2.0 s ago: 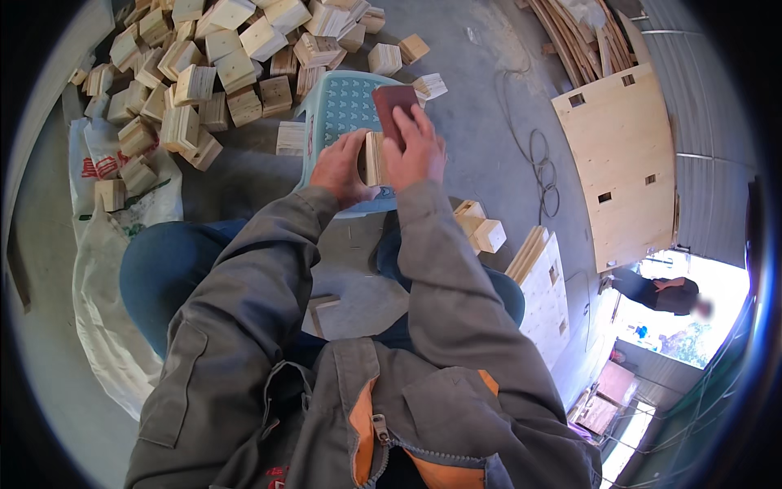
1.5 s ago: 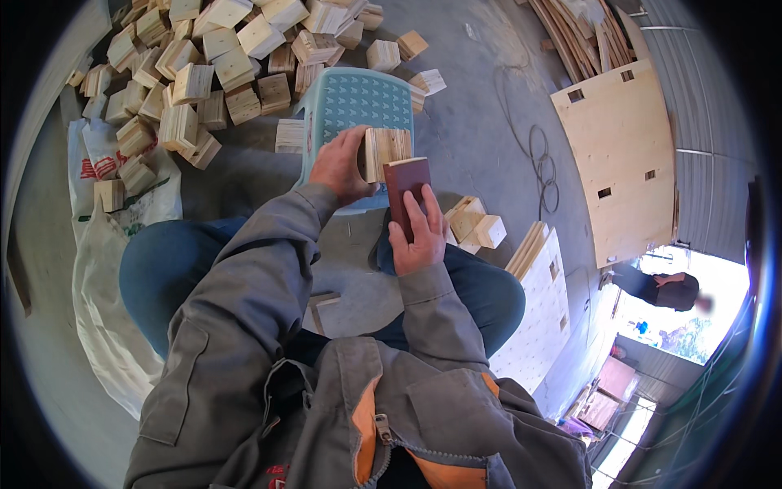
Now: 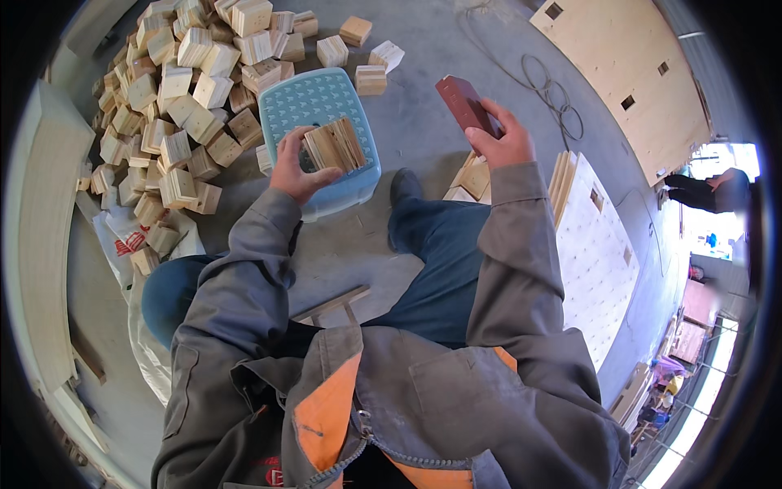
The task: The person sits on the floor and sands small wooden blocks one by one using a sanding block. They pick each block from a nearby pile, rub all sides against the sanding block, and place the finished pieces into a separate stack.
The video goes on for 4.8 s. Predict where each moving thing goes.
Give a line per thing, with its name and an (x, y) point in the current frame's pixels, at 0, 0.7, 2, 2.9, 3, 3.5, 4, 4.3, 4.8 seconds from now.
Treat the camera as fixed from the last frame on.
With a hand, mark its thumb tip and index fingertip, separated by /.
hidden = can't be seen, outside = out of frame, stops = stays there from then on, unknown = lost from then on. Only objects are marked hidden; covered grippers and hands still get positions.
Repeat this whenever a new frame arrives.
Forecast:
layered wooden block: (335, 147) (335, 144) (329, 142) (332, 141) (332, 137) (333, 141) (340, 138) (333, 138) (338, 123)
red-brown sanding block: (469, 110) (457, 113) (340, 100) (364, 143) (350, 162) (363, 129) (361, 79) (360, 158) (367, 97)
left hand: (334, 172)/(311, 129) (341, 171)/(299, 115) (342, 166)/(307, 128) (342, 166)/(306, 128) (343, 165)/(307, 126) (342, 167)/(307, 127) (342, 167)/(307, 126) (341, 167)/(307, 127) (338, 169)/(318, 131)
right hand: (470, 131)/(480, 103) (461, 136)/(471, 106) (338, 141)/(337, 104) (354, 181)/(352, 149) (348, 192)/(342, 161) (361, 166)/(360, 131) (356, 113)/(357, 78) (357, 190)/(356, 154) (366, 129)/(367, 93)

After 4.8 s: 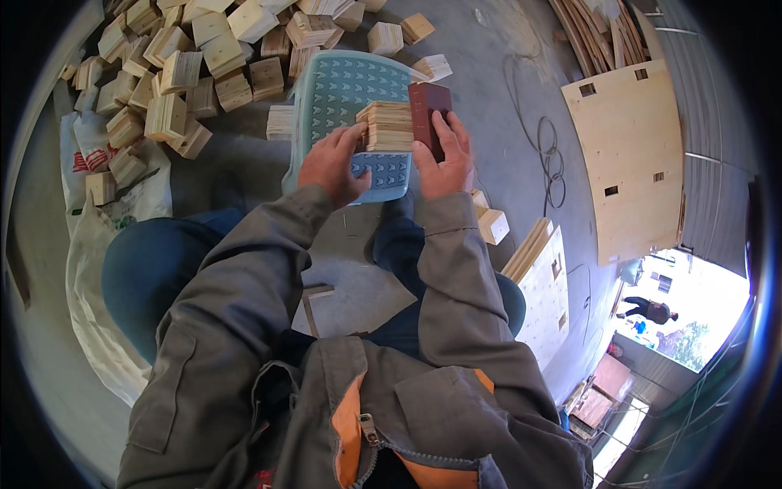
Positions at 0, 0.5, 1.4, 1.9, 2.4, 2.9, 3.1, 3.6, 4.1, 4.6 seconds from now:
layered wooden block: (386, 127) (380, 146) (385, 142) (382, 143) (373, 137) (367, 141) (376, 143) (372, 136) (393, 131) (363, 129)
red-brown sanding block: (431, 119) (426, 173) (434, 129) (522, 170) (503, 174) (430, 160) (445, 159) (440, 157) (461, 157) (466, 164)
left hand: (364, 173)/(363, 126) (372, 185)/(352, 114) (383, 174)/(362, 116) (382, 179)/(352, 111) (371, 171)/(349, 115) (369, 169)/(358, 110) (364, 171)/(355, 109) (369, 164)/(344, 104) (366, 161)/(388, 116) (347, 171)/(366, 130)
right hand: (415, 148)/(434, 115) (420, 192)/(441, 165) (421, 155)/(441, 127) (516, 192)/(537, 171) (493, 196)/(516, 174) (418, 198)/(436, 161) (425, 193)/(440, 160) (428, 188)/(447, 156) (447, 184)/(474, 155) (454, 191)/(481, 162)

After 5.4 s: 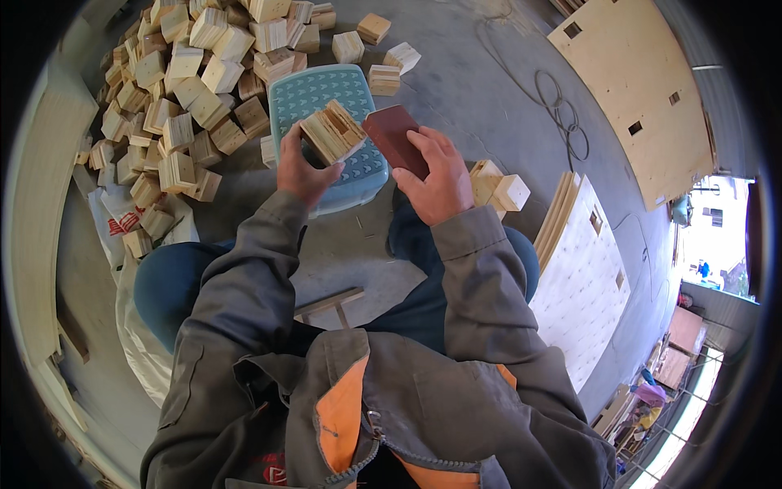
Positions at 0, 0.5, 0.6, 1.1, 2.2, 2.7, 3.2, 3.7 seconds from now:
red-brown sanding block: (397, 142) (380, 139) (375, 143) (362, 124) (355, 89) (378, 149) (356, 88) (376, 149)
right hand: (400, 172)/(414, 133) (381, 172)/(395, 129) (373, 175)/(388, 133) (363, 147)/(373, 114) (357, 112)/(364, 82) (377, 178)/(386, 139) (357, 109)/(365, 81) (372, 181)/(377, 142)

